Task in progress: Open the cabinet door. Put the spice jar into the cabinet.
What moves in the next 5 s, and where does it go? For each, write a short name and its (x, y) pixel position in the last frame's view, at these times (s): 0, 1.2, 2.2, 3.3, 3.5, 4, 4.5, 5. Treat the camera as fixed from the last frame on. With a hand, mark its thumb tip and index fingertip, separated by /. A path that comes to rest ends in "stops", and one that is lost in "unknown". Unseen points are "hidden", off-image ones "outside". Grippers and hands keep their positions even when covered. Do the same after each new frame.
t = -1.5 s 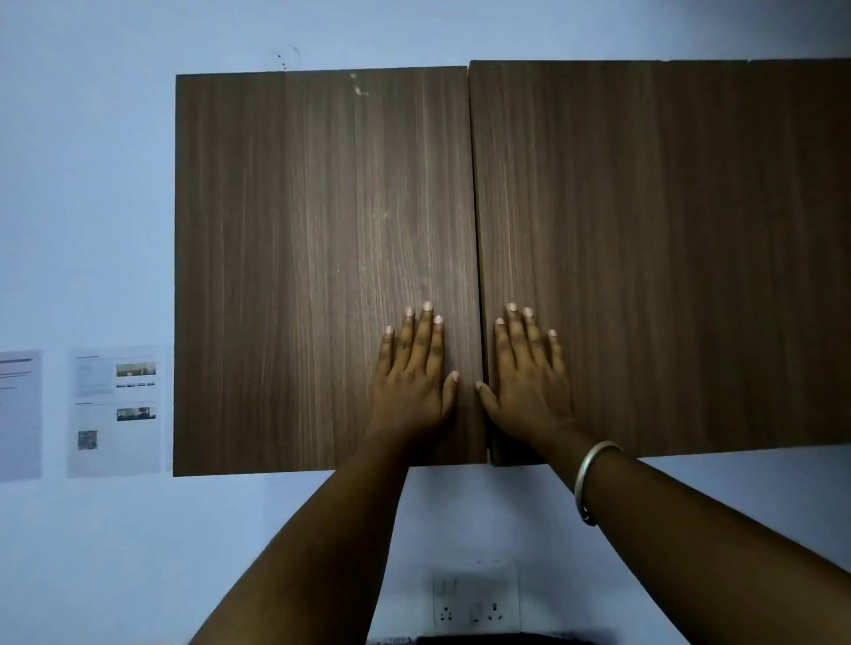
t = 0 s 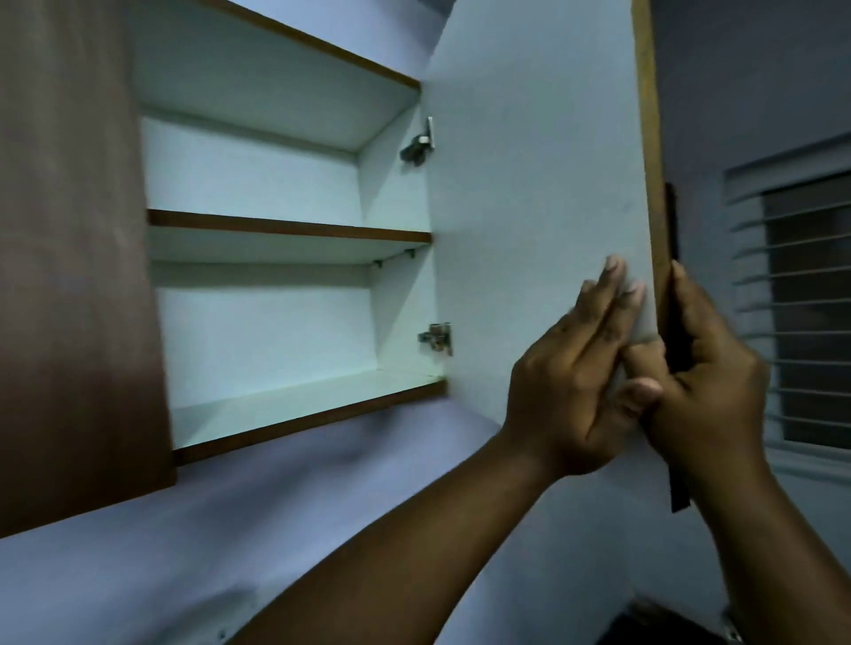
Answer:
wooden cabinet door: (545, 199) (498, 258) hidden hidden hidden hidden hidden hidden
wooden cabinet door: (77, 259) (77, 259) outside hidden hidden hidden hidden hidden
left hand: (656, 362)/(622, 288) (236, 358)/(210, 301) unknown
right hand: (638, 330)/(665, 263) (264, 362)/(272, 327) outside unknown

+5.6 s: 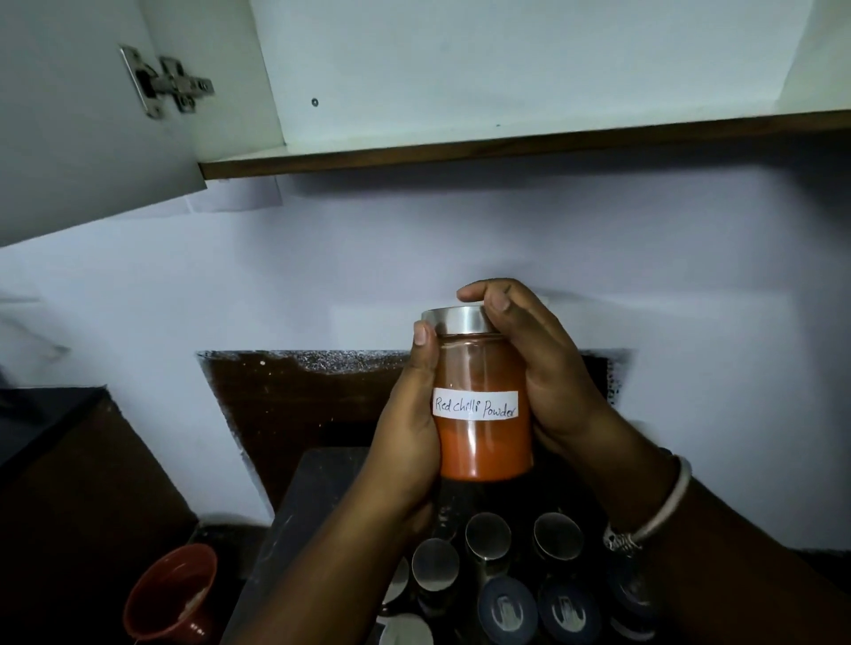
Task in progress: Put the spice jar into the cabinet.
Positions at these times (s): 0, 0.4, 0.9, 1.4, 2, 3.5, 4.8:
red chilli powder jar: (479, 395) outside (306, 88) (280, 112) (287, 113) stops
fennel jar with silver lid: (435, 575) hidden hidden hidden hidden (433, 394) (337, 83)
left hand: (434, 331)/(492, 337) outside (297, 138)/(290, 155) (297, 132)/(291, 154) (289, 134)/(290, 138) (394, 344)/(418, 322) (324, 125)/(325, 145)
right hand: (484, 298)/(462, 300) outside (296, 106)/(310, 51) (270, 129)/(277, 79) (288, 136)/(289, 163) (452, 339)/(440, 316) (323, 103)/(339, 41)

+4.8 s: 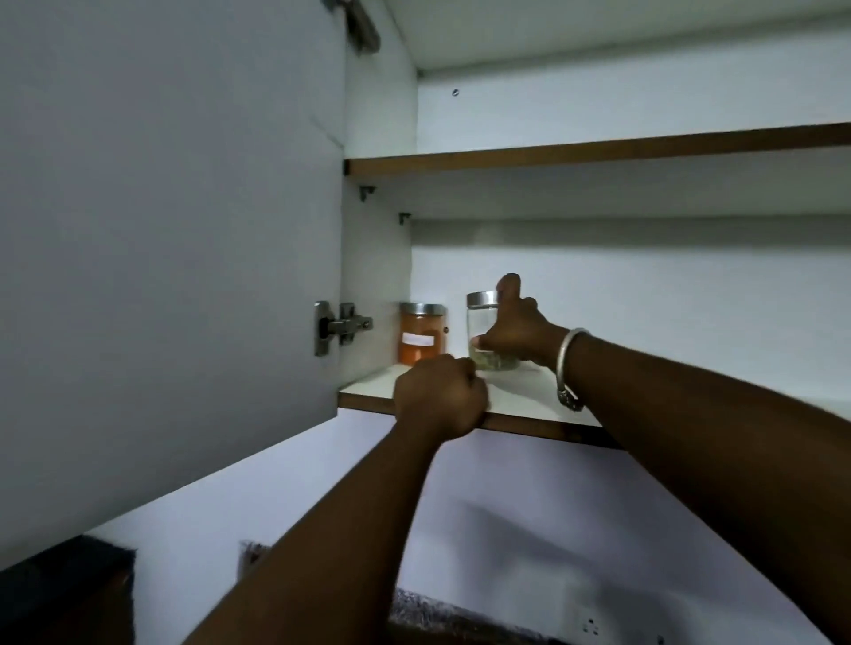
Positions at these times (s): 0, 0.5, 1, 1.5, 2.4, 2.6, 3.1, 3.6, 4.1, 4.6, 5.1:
fennel jar with silver lid: (491, 331) (465, 329) (469, 337) stops
black pepper jar with silver lid: outside outside outside outside outside outside outside (544, 328) (511, 340) stops
left hand: (478, 375)/(468, 387) (483, 372)/(477, 376) (483, 377)/(480, 390) outside outside outside outside/(650, 572) (493, 366)/(479, 378) (483, 382)/(475, 389) (481, 369)/(473, 398) (534, 542)/(552, 499)
right hand: (471, 345)/(498, 296) (457, 350)/(480, 308) (507, 400)/(516, 410) outside outside outside outside/(790, 587) (532, 351)/(560, 290) (501, 361)/(526, 309) (512, 387)/(537, 377) (555, 546)/(551, 490)

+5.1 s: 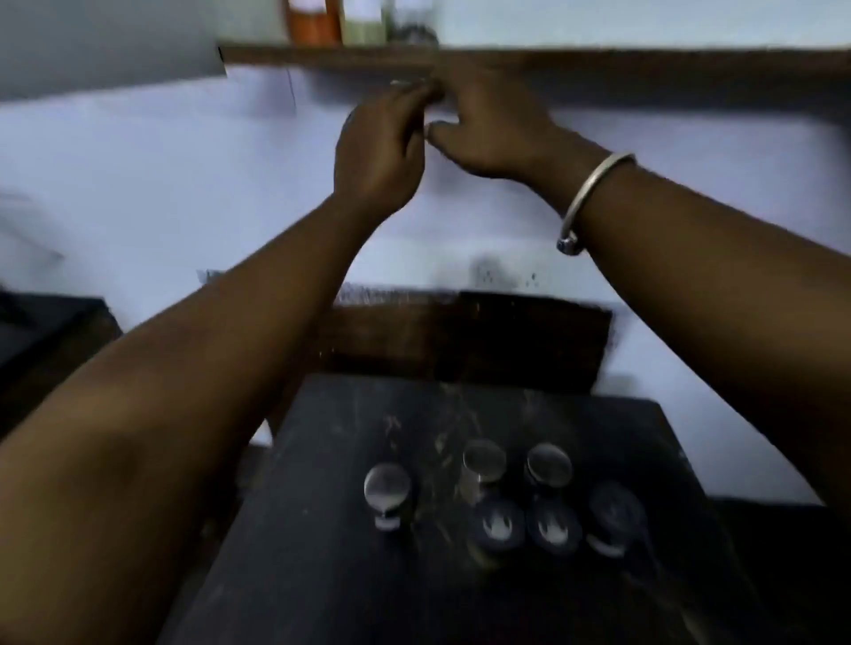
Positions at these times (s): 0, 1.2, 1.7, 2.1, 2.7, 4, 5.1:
coriander powder jar with grey lid: (496, 532) (494, 398) (539, 259) outside outside hidden hidden
cloves jar with silver lid: (387, 495) (387, 495) (387, 495) (387, 495) (387, 495) (387, 495) (441, 371)
left hand: (411, 127)/(429, 99) (464, 363)/(478, 349) (475, 220)/(504, 212) outside (422, 23)/(424, 39) (446, 211)/(450, 194) (438, 310)/(443, 320)
right hand: (424, 120)/(428, 90) (479, 323)/(492, 364) (566, 214)/(558, 160) outside outside (452, 229)/(456, 178) (446, 384)/(442, 298)

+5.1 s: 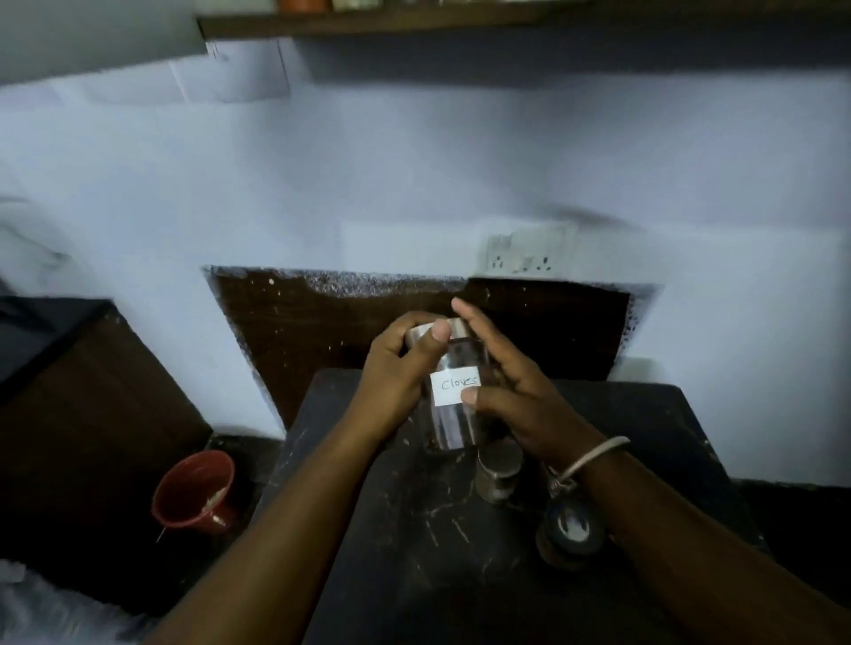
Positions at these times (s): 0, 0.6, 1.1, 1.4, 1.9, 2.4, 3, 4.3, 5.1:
cloves jar with silver lid: (452, 384) (563, 46) outside outside outside stops
garam masala jar with grey lid: (570, 533) hidden hidden hidden hidden hidden (570, 542) (708, 226) outside
left hand: (447, 318)/(453, 325) outside/(540, 15) outside outside outside (531, 42)/(523, 40) (527, 533)/(532, 535) (675, 138)/(664, 145) outside/(531, 10)
right hand: (458, 396)/(451, 304) (521, 165)/outside outside outside (520, 6)/outside (540, 65)/(558, 47) (552, 547)/(570, 496) (772, 174)/(714, 167) outside

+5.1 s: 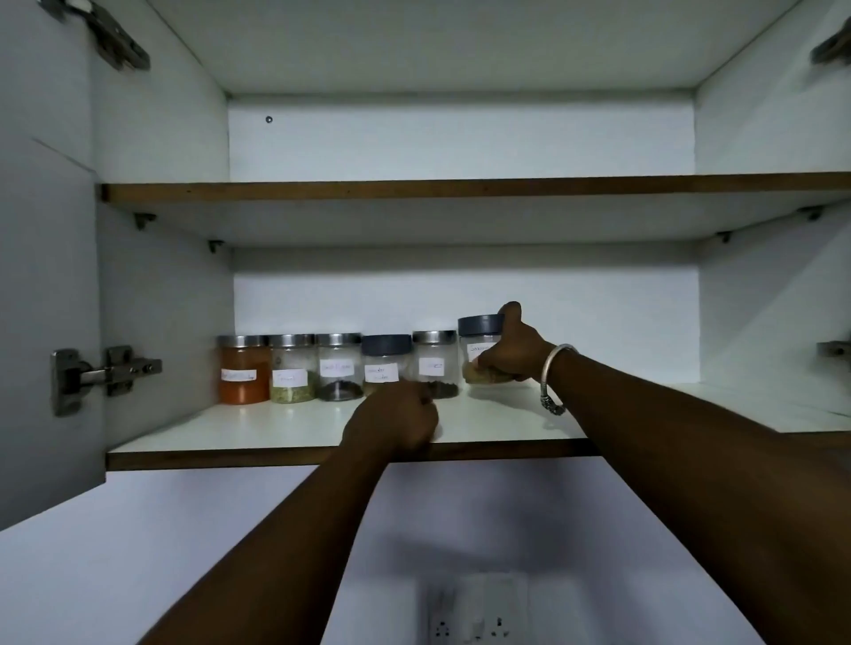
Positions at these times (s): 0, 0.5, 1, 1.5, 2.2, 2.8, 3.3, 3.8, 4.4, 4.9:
garam masala jar with grey lid: (485, 350) (483, 365) (486, 370) (486, 370) (486, 370) (486, 370) (486, 370) (486, 370) (486, 370) hidden
cinnamon jar with silver lid: outside outside outside outside outside outside (593, 350) (528, 360) (541, 377) hidden
left hand: (431, 413)/(432, 424) (426, 406)/(424, 428) (450, 417)/(440, 432) outside outside outside (534, 317)/(510, 281) (485, 398)/(481, 395) (489, 417)/(475, 431) outside
right hand: (478, 366)/(498, 325) (466, 399)/(517, 331) (461, 435)/(474, 430) outside outside outside (571, 374)/(612, 270) (523, 373)/(545, 323) (521, 438)/(510, 425) outside

